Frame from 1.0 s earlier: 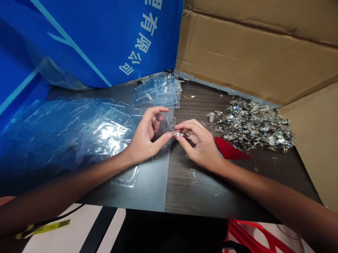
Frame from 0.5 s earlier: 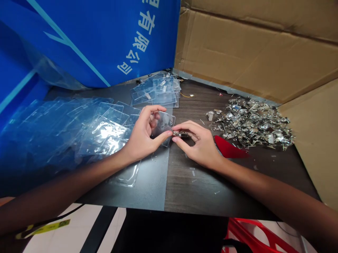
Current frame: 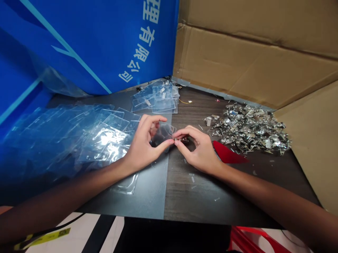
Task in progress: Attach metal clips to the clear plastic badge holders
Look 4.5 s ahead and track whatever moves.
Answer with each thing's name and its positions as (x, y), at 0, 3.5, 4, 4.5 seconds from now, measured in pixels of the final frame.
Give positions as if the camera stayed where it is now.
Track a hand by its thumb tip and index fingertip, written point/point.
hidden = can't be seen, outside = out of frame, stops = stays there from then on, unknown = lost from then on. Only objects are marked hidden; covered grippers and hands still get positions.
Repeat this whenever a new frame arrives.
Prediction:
clear plastic badge holder: (125, 181) (125, 181) (125, 181) (131, 169)

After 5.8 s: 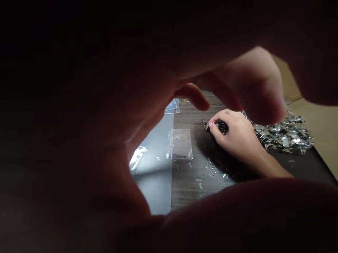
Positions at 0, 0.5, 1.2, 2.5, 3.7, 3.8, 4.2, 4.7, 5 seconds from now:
silver metal clip: (207, 125) (205, 126) (201, 126) (189, 136) (190, 142) (188, 144) (190, 141) (188, 143) (187, 143)
right hand: (212, 124)/(210, 127) (212, 123)/(211, 124) (204, 131)/(205, 129) (190, 141)/(191, 142) (188, 144)/(190, 141) (187, 147)/(189, 145) (185, 148)/(190, 140) (186, 149)/(188, 148) (186, 148)/(185, 146)

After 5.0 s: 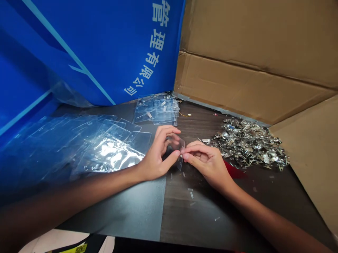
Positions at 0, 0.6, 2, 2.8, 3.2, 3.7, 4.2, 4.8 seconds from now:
clear plastic badge holder: (175, 150) (177, 150) (174, 157) (175, 157) (174, 156) (173, 150) (160, 119) (162, 92)
silver metal clip: (183, 154) (184, 156) (188, 156) (190, 155) (190, 152) (189, 151) (174, 116) (172, 92)
left hand: (181, 152)/(182, 134) (178, 149)/(178, 137) (192, 165)/(183, 148) (191, 164)/(183, 146) (191, 161)/(181, 148) (186, 150)/(185, 151) (171, 120)/(167, 122) (171, 92)/(166, 90)
right hand: (182, 157)/(181, 155) (185, 157)/(185, 155) (191, 154)/(192, 154) (194, 153)/(196, 153) (193, 153)/(197, 153) (192, 154)/(194, 154) (196, 145)/(198, 140) (196, 145)/(196, 141)

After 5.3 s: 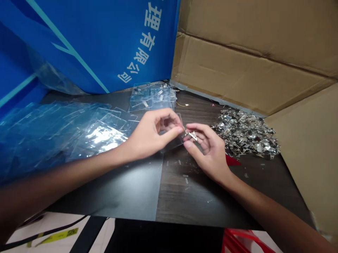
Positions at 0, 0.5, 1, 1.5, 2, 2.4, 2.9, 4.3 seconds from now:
clear plastic badge holder: (172, 131) (163, 146) (164, 146) (163, 148) (165, 155) (165, 153) (169, 152) (165, 145)
silver metal clip: (191, 135) (185, 144) (183, 144) (184, 146) (184, 153) (184, 151) (182, 145) (182, 146)
left hand: (183, 129)/(181, 129) (174, 144)/(174, 146) (174, 144)/(177, 145) (173, 145)/(177, 147) (176, 152)/(181, 155) (176, 152)/(181, 152) (178, 148)/(177, 147) (177, 146)/(178, 145)
right hand: (185, 142)/(188, 128) (181, 148)/(183, 143) (180, 146)/(182, 146) (178, 151)/(179, 149) (181, 156)/(180, 161) (181, 154)/(180, 157) (183, 144)/(180, 149) (181, 148)/(181, 147)

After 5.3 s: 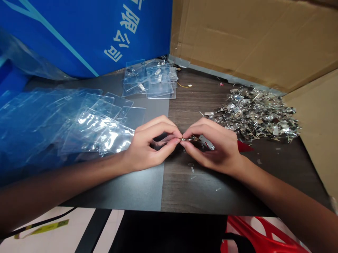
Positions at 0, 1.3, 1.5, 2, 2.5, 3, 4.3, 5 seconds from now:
clear plastic badge holder: (165, 142) (165, 145) (164, 143) (162, 144) (164, 144) (164, 129) (158, 78) (158, 78)
silver metal clip: (188, 139) (187, 141) (186, 140) (186, 139) (188, 140) (190, 126) hidden hidden
left hand: (179, 138)/(181, 140) (175, 144)/(181, 153) (177, 140)/(180, 149) (175, 140)/(179, 144) (178, 141)/(181, 141) (183, 122)/(178, 126) (120, 113)/(121, 104) (123, 143)/(123, 132)
right hand: (184, 144)/(182, 143) (189, 135)/(182, 144) (188, 134)/(182, 142) (186, 141)/(183, 142) (183, 144)/(185, 144) (182, 132)/(182, 122) (224, 113)/(220, 111) (211, 120)/(211, 113)

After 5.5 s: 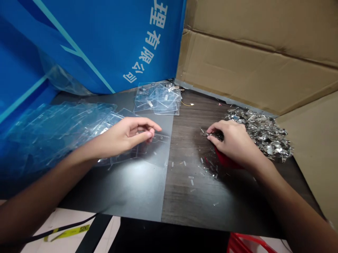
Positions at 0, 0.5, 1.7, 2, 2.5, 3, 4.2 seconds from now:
clear plastic badge holder: (154, 146) (179, 155) (176, 143) (181, 146) (175, 146) (164, 147) (171, 152)
silver metal clip: (208, 134) (206, 129) (196, 152) (198, 157) (199, 157) (185, 147) (176, 161)
left hand: (155, 135)/(161, 134) (180, 146)/(178, 138) (164, 151)/(162, 161) (171, 156)/(170, 162) (177, 156)/(170, 148) (167, 150)/(165, 130) (173, 153)/(167, 134)
right hand: (211, 136)/(208, 136) (216, 130)/(210, 131) (192, 144)/(192, 158) (173, 166)/(176, 158) (179, 155)/(180, 161) (183, 146)/(179, 153) (174, 163)/(173, 172)

